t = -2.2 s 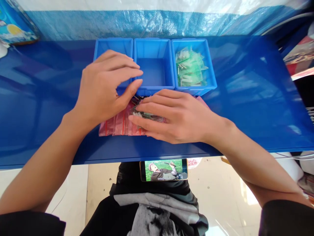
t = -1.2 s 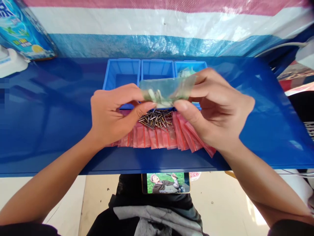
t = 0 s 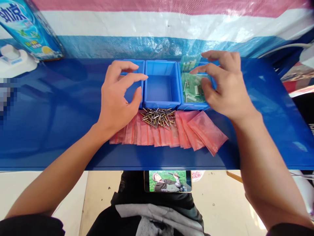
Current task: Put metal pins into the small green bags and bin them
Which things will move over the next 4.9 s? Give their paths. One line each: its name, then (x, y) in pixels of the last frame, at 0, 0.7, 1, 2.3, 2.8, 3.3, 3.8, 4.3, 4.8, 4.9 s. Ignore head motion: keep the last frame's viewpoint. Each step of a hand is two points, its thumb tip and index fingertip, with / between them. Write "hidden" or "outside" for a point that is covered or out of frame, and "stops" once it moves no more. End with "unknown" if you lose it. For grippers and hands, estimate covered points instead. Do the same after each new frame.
small green bag with pins: (193, 80) (197, 88) stops
metal pin: hidden hidden hidden hidden hidden hidden (171, 102) (161, 79) stops
small pink bag: (208, 132) (208, 132) hidden (207, 131) (207, 122) (207, 127) (208, 135) stops
left hand: (144, 87)/(148, 78) (150, 108)/(154, 98) (150, 106)/(152, 103) (149, 107)/(152, 102) (150, 106)/(152, 103) (148, 106)/(152, 102) (148, 105)/(151, 105) (150, 106)/(153, 106) (152, 107)/(155, 101) (151, 108)/(158, 101)
right hand: (201, 81)/(189, 73) (194, 88)/(186, 74) (161, 123)/(153, 120) (218, 152)/(199, 137) (188, 147)/(187, 128) (165, 117)/(159, 121) (179, 99)/(175, 97) (165, 122)/(157, 121) (183, 98)/(178, 83) (178, 104)/(172, 94)

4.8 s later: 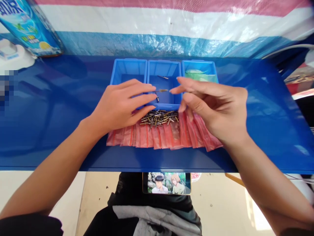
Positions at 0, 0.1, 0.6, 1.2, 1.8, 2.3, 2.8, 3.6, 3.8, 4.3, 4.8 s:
metal pin: hidden hidden hidden hidden hidden (168, 121) (162, 92) stops
left hand: (152, 107)/(156, 100) (152, 107)/(159, 100) (153, 108)/(159, 103) (152, 102)/(155, 102) (155, 94)/(150, 101) (146, 102)/(150, 104) (149, 103)/(150, 106) (149, 103)/(150, 105) (149, 104)/(150, 106) (147, 105)/(149, 105) (147, 104)/(150, 103)
right hand: (186, 97)/(181, 81) (180, 104)/(175, 93) (178, 112)/(173, 106) (168, 121)/(162, 120) (168, 120)/(162, 120) (174, 120)/(174, 126) (177, 103)/(171, 88) (165, 123)/(159, 125) (166, 120)/(164, 125) (168, 122)/(159, 124) (163, 128)/(160, 131)

